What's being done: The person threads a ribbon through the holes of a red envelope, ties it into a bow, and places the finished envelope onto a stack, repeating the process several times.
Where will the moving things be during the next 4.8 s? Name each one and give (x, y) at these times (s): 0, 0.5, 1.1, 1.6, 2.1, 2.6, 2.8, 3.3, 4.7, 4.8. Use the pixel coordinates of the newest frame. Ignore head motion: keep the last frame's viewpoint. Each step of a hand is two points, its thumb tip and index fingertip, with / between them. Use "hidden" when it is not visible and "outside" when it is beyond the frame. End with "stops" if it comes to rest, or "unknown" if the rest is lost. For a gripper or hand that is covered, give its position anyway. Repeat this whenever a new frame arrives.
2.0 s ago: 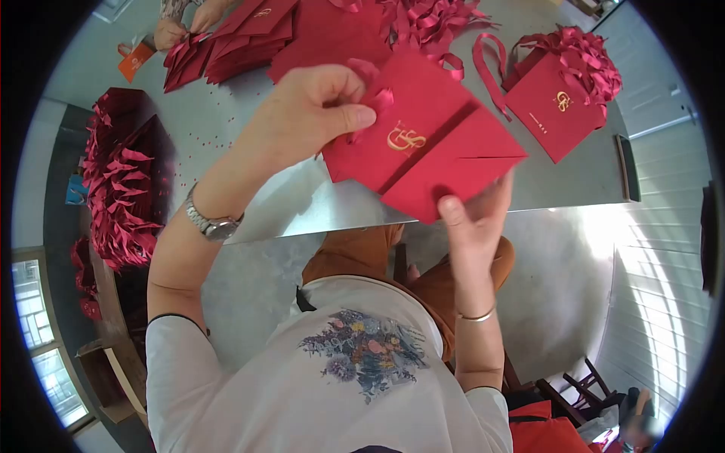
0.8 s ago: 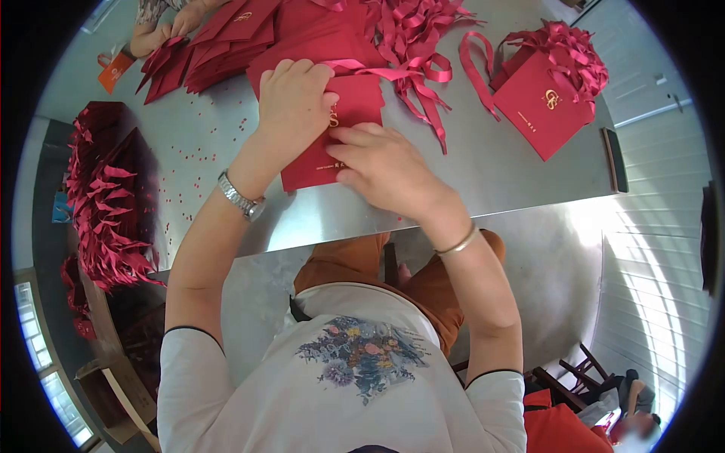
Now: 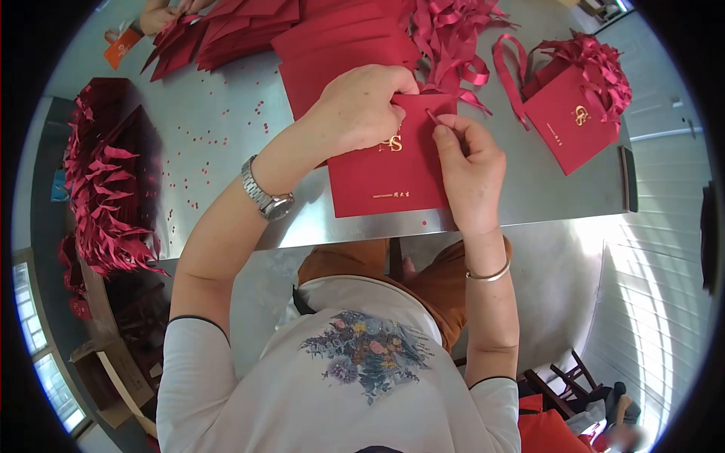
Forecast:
red paper gift bag with gold logo: (391, 155) (392, 159) (388, 168) (376, 170) (385, 181) (403, 185) (404, 184) (406, 173) (429, 188) (426, 186)
pink satin ribbon: (444, 125) (429, 123) (414, 121) (417, 113) (413, 114) (416, 123) (412, 124) (431, 130) (455, 111) (466, 106)
left hand: (395, 110)/(402, 94) (398, 112)/(404, 101) (390, 118)/(396, 104) (386, 125)/(401, 114) (390, 128)/(402, 119) (402, 118)/(414, 113) (396, 129)/(409, 125) (369, 106)/(381, 107) (372, 163)/(370, 154) (371, 156)/(369, 145)
right hand: (440, 129)/(442, 122) (429, 127)/(431, 122) (417, 125)/(421, 126) (422, 121)/(428, 127) (422, 119)/(427, 125) (422, 137)/(427, 139) (418, 141)/(422, 139) (434, 172)/(477, 125) (481, 75)/(469, 85) (496, 76)/(487, 83)

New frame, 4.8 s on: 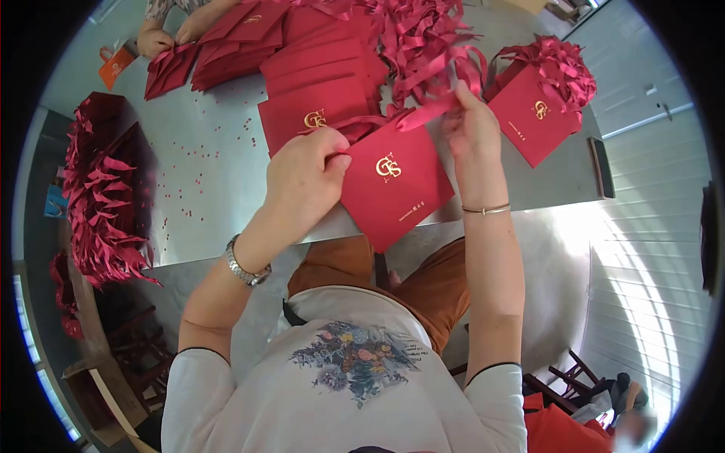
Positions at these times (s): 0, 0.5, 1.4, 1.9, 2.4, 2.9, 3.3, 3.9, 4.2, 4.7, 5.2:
red paper gift bag with gold logo: (393, 181) (397, 170) (376, 173) (372, 175) (368, 173) (371, 176) (375, 175) (372, 177) (366, 176) (377, 177) (383, 174)
pink satin ribbon: (428, 112) (467, 106) (412, 130) (414, 133) (414, 131) (411, 131) (415, 135) (409, 136) (410, 138) (412, 133) (410, 132)
left hand: (343, 158)/(341, 149) (352, 134)/(350, 124) (348, 132)/(360, 120) (350, 142)/(365, 123) (348, 143)/(361, 123) (347, 142)/(361, 125) (349, 142)/(366, 122) (353, 140)/(367, 127) (353, 140)/(369, 131) (353, 144)/(372, 131) (351, 145)/(362, 129)
right hand: (452, 82)/(446, 89) (535, 91)/(533, 88) (378, 160)/(378, 150) (377, 157)/(382, 151) (370, 153)/(373, 148) (368, 156)/(370, 155) (370, 159)/(375, 158) (373, 156)/(374, 156) (372, 157)/(375, 156) (373, 153)/(376, 155) (380, 153)/(382, 150)

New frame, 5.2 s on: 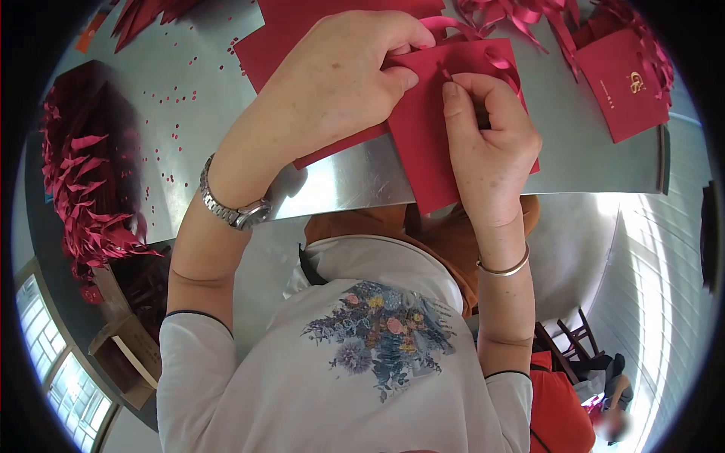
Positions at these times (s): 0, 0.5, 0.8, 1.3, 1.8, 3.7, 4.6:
red paper gift bag with gold logo: (455, 125) (447, 124) (447, 125) (444, 124) (450, 129) (459, 112) (484, 89)
pink satin ribbon: (503, 66) (501, 62) (510, 67) (511, 68) (495, 54) (415, 58) (477, 29)
left hand: (404, 72)/(422, 46) (400, 85)/(402, 65) (414, 83)/(413, 67) (424, 75)/(434, 60) (414, 83)/(437, 66) outside (408, 49)/(387, 19)
right hand: (450, 88)/(454, 84) (445, 89)/(451, 86) (444, 95)/(448, 90) (437, 97)/(445, 91) (438, 87)/(450, 80) (450, 165)/(504, 115) (475, 147)/(526, 107)

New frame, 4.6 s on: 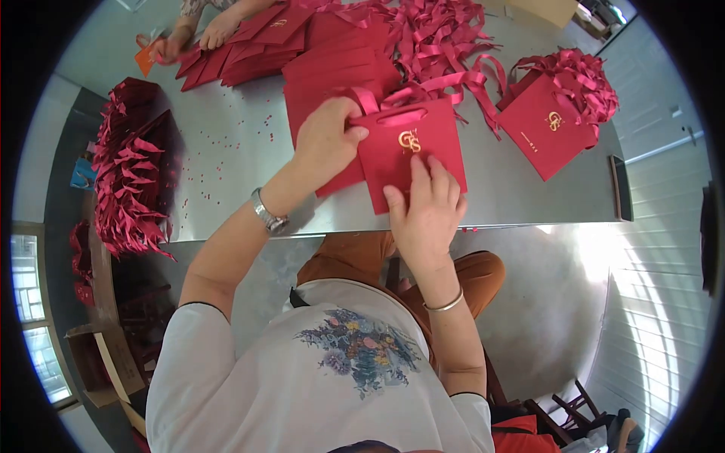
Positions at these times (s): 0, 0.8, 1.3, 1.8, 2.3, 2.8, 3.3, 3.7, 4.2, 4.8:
red paper gift bag with gold logo: (411, 154) (450, 189) (442, 186) (551, 124) (545, 99) (525, 111) stops
pink satin ribbon: (401, 116) (464, 153) (455, 144) (578, 113) (569, 83) (544, 89) stops
red paper gift bag with gold logo: (338, 136) (338, 136) (338, 136) (357, 119) (352, 120) (351, 122) (346, 124) (345, 124) (351, 140) (339, 165)
pink satin ribbon: hidden hidden hidden hidden hidden (467, 108) (421, 99) (418, 151) (391, 151) (376, 136)
left hand: (362, 132)/(351, 115) (437, 155)/(440, 99) (432, 150)/(433, 99) (388, 161)/(402, 134) (359, 172)/(369, 146) (358, 154)/(367, 125) (355, 145)/(363, 118) (354, 148)/(366, 128) (357, 119)/(359, 91) (351, 132)/(356, 117)
right hand: (398, 187)/(427, 156) (520, 120)/(509, 128) (544, 178)/(504, 163) (565, 152)/(571, 149) (556, 127)/(572, 130) (490, 122)/(490, 102) (431, 94)/(430, 90) (422, 133)/(424, 134) (390, 156)/(393, 151) (377, 142)/(380, 137)

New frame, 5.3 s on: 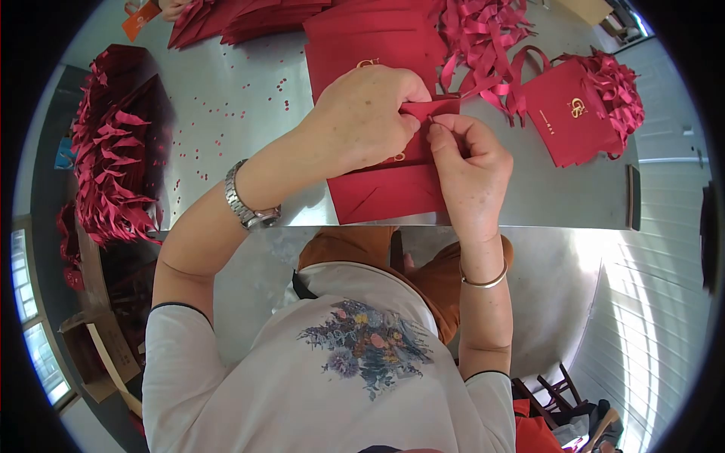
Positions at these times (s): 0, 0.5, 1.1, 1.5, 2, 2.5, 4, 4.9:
red paper gift bag with gold logo: (392, 159) (424, 178) (428, 182) (411, 188) (412, 189) (408, 170) (480, 195) (455, 183)
pink satin ribbon: (434, 121) (436, 116) (452, 135) (445, 145) (435, 124) (465, 153) (517, 157) (497, 162)
left hand: (404, 121)/(411, 103) (411, 132)/(426, 109) (432, 119)/(438, 122) (427, 135)/(431, 134) (384, 129)/(387, 111) (365, 125)/(360, 123) (429, 133)/(432, 122) (424, 122)/(426, 108)
right hand: (436, 127)/(438, 121) (440, 134)/(437, 106) (452, 150)/(461, 144) (444, 157)/(459, 150) (453, 160)/(462, 147) (469, 179)/(490, 145) (489, 175)/(497, 168) (449, 173)/(457, 174)

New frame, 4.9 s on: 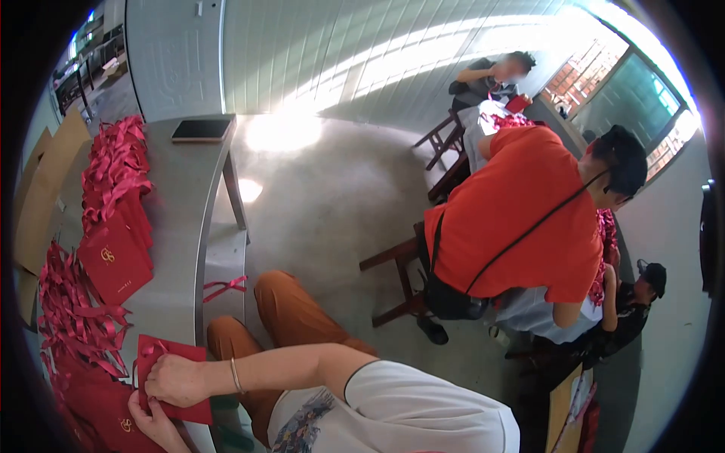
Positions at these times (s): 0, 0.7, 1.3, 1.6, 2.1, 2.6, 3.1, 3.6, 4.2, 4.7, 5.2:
red paper gift bag with gold logo: (176, 379) (167, 389) (169, 393) (168, 395) (160, 389) (166, 389) (168, 390) (166, 392) (154, 382) (157, 380) (160, 383)
pink satin ribbon: (149, 357) (138, 359) (140, 364) (139, 366) (129, 368) (136, 367) (136, 368) (136, 369) (129, 369) stops
left hand: (145, 394)/(137, 389) (152, 400)/(147, 392) (155, 400)/(148, 396) (153, 404)/(146, 396) (149, 403)/(141, 397) (155, 402)/(151, 394) (155, 402)/(154, 394) (155, 403)/(149, 397) (155, 403)/(150, 399) (154, 400)/(151, 395) (153, 400)/(150, 392)
right hand: (163, 399)/(163, 391) (150, 381)/(143, 375) (152, 391)/(148, 389) (152, 392)/(149, 390) (147, 393)/(143, 393) (153, 391)/(150, 390) stops

